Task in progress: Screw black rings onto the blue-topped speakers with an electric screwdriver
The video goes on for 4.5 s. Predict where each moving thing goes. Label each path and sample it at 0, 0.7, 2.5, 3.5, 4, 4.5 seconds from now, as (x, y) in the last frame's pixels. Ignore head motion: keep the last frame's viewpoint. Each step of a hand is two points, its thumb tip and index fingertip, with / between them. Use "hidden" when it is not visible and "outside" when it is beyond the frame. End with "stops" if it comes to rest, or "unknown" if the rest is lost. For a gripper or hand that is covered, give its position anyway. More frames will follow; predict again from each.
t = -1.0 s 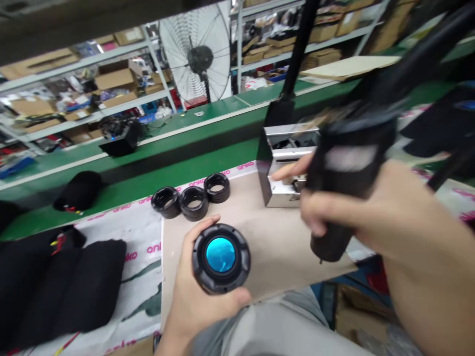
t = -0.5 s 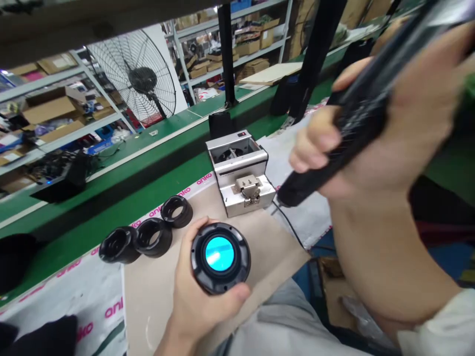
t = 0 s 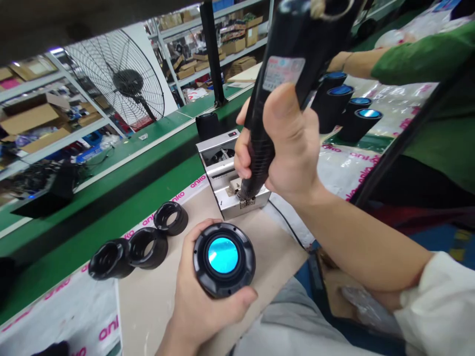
blue-topped black speaker: (223, 258) (222, 257) (222, 257) (220, 257) (218, 272) (215, 260)
left hand: (256, 285)/(214, 223) (257, 285)/(213, 224) (252, 283)/(209, 222) (258, 322)/(211, 219) (255, 317)/(217, 228) (249, 288)/(213, 232)

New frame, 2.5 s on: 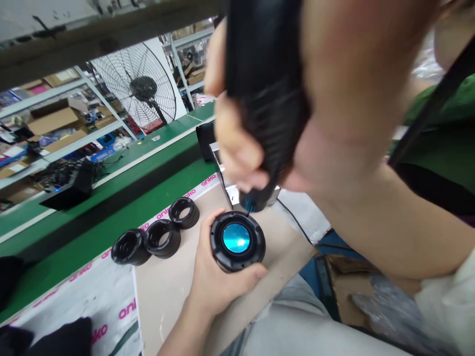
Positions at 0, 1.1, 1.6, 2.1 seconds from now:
blue-topped black speaker: (237, 240) (236, 239) (234, 251) (231, 242)
left hand: (264, 262)/(224, 211) (271, 288)/(226, 209) (269, 281)/(231, 216) (262, 264)/(227, 219)

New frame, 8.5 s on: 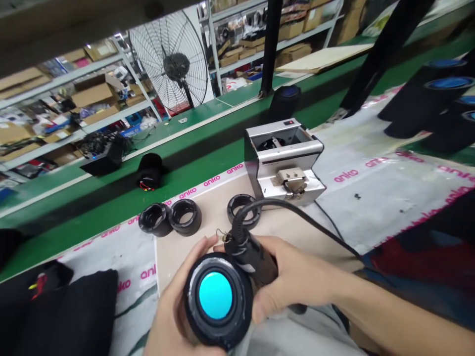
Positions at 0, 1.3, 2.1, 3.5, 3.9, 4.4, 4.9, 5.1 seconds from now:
black electric screwdriver: (260, 262) (242, 214) (253, 233) (243, 244) (245, 251) (247, 244) stops
blue-topped black speaker: (217, 300) (215, 273) (214, 270) (216, 278) (214, 279) (215, 279) (219, 280) (216, 284)
black plastic ring: (243, 208) (237, 217) (220, 245) (222, 275) (222, 274) (224, 273) (226, 276) (227, 276)
left hand: (239, 351)/(204, 243) (242, 311)/(199, 241) (247, 310)/(204, 234) (253, 348)/(188, 224) outside/(185, 225) outside/(186, 227) (262, 355)/(196, 234) outside/(194, 250)
right hand: (256, 338)/(218, 256) (248, 226)/(222, 198) (225, 272)/(217, 222) (240, 309)/(199, 241) (224, 320)/(230, 266) (229, 306)/(216, 240) unknown

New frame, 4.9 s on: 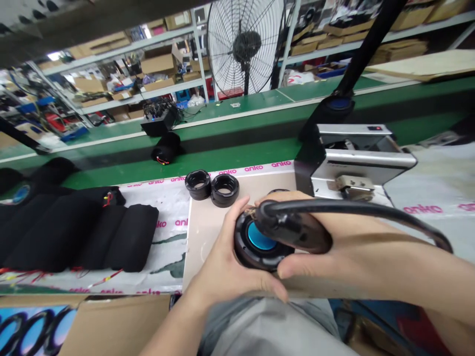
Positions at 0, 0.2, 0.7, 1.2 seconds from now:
black electric screwdriver: (302, 220) (301, 221) (322, 242) hidden
blue-topped black speaker: (262, 238) (263, 238) (269, 256) (287, 239)
black plastic ring: (262, 241) (263, 241) (269, 257) (287, 239)
left hand: (292, 302)/(247, 198) (294, 305)/(250, 205) (319, 334)/(266, 217) (320, 270)/(287, 205)

